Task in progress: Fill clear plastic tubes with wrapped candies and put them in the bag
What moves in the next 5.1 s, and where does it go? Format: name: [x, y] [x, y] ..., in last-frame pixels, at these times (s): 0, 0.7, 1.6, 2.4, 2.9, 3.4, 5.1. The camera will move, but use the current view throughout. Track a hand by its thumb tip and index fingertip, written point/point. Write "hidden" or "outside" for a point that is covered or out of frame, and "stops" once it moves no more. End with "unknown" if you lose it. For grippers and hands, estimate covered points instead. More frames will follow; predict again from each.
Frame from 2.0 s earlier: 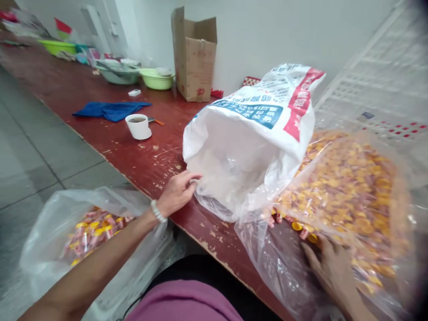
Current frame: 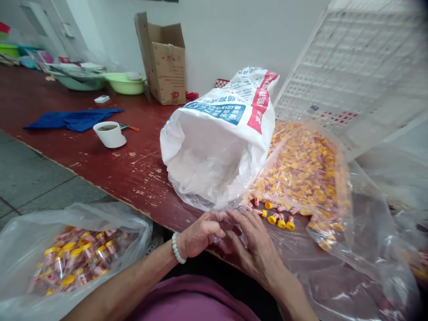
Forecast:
bunch of clear plastic tubes: [221, 231] [219, 240] [235, 237] [249, 245] [242, 237] [251, 246] hidden
red wrapped candy with yellow cap: hidden hidden [262, 244] [257, 245] [248, 236] [254, 242] hidden
left hand: [224, 238]/[242, 227] [234, 229]/[235, 220] [249, 248]/[250, 239] [261, 255]/[259, 248] [252, 247]/[252, 241] [256, 258]/[253, 258] [108, 205]/[109, 197]
right hand: [235, 231]/[227, 216] [274, 223]/[276, 212] [267, 245]/[263, 245] [270, 213]/[267, 208] [275, 226]/[273, 218] [263, 250]/[256, 236] [268, 215]/[267, 209]

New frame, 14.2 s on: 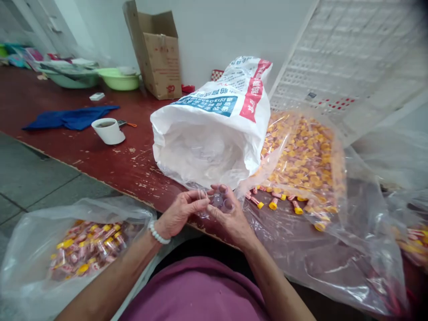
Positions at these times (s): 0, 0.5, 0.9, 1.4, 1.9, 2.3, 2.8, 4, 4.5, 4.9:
bunch of clear plastic tubes: [221, 202] [229, 243] [239, 244] [250, 223] [239, 223] [233, 217] [236, 225] [234, 222] [235, 221] [229, 218]
red wrapped candy with yellow cap: hidden hidden hidden hidden hidden hidden [260, 223] [241, 219] [239, 220] [235, 213]
left hand: [209, 202]/[209, 202] [230, 231]/[237, 236] [244, 231]/[246, 235] [256, 240]/[254, 216] [253, 238]/[250, 214] [245, 230]/[242, 212] [239, 236]/[247, 223] [239, 237]/[243, 224] [236, 236]/[241, 222] [232, 231]/[235, 215]
right hand: [208, 206]/[214, 189] [227, 247]/[225, 233] [240, 256]/[234, 237] [242, 226]/[249, 211] [230, 234]/[244, 203] [272, 204]/[272, 201] [262, 228]/[257, 215] [256, 230]/[251, 220] [258, 237]/[241, 225] [251, 198]/[247, 192]

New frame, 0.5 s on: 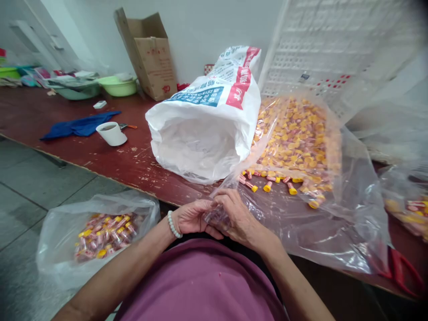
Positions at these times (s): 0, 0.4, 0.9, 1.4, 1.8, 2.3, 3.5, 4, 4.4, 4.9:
bunch of clear plastic tubes: [216, 217] [225, 218] [237, 201] [227, 201] [223, 197] [225, 204] [225, 203] [225, 201] [221, 200] [225, 203]
red wrapped candy with yellow cap: hidden hidden hidden hidden hidden [243, 197] [231, 199] [229, 200] [226, 195] [231, 199]
left hand: [216, 206]/[225, 211] [229, 206]/[233, 211] [241, 213]/[241, 195] [239, 213]/[238, 194] [234, 207]/[231, 193] [228, 213]/[235, 202] [229, 215]/[233, 204] [227, 214]/[231, 203] [224, 210]/[226, 197] [228, 216]/[232, 204]
right hand: [214, 220]/[211, 208] [228, 228]/[220, 211] [229, 203]/[238, 192] [218, 211]/[233, 185] [264, 186]/[265, 183] [244, 202]/[240, 191] [240, 204]/[235, 196] [245, 212]/[228, 202] [243, 182]/[239, 177] [248, 183]/[249, 180]

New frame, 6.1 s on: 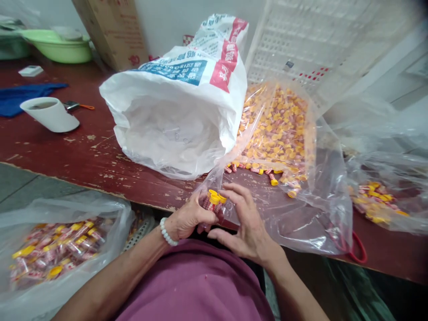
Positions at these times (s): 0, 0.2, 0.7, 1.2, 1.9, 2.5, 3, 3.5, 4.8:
bunch of clear plastic tubes: [212, 206] [212, 208] [205, 203] [205, 201] [210, 207] [212, 205] [210, 204] [204, 204] [201, 219]
left hand: [216, 223]/[220, 211] [219, 226]/[222, 213] [213, 214]/[214, 204] [213, 215]/[215, 202] [219, 227]/[224, 213] [221, 221]/[223, 209] [217, 221]/[219, 212] [213, 218]/[215, 211] [209, 235]/[212, 223]
right hand: [212, 229]/[218, 192] [205, 231]/[214, 196] [218, 194]/[221, 175] [229, 165]/[230, 163] [204, 232]/[209, 200] [204, 218]/[213, 190] [202, 223]/[210, 187] [198, 226]/[207, 190] [194, 237]/[206, 199]

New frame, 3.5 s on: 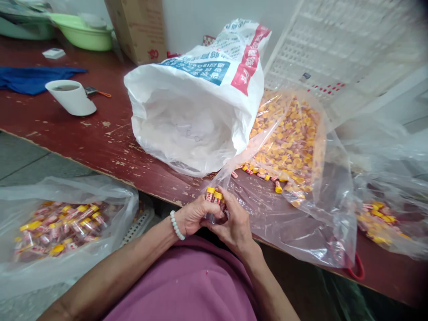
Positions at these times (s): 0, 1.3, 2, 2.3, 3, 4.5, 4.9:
bunch of clear plastic tubes: [213, 202] [210, 215] [198, 226] [200, 225] [198, 229] hidden hidden
left hand: [222, 216]/[223, 209] [217, 231]/[220, 221] [204, 236]/[207, 230] [209, 233]/[209, 228] [206, 238]/[209, 233] unknown
right hand: [205, 222]/[218, 188] [200, 232]/[216, 197] [192, 243]/[198, 233] [195, 242]/[203, 229] [191, 246]/[208, 230] [209, 229]/[208, 221] [206, 152]/[198, 150]

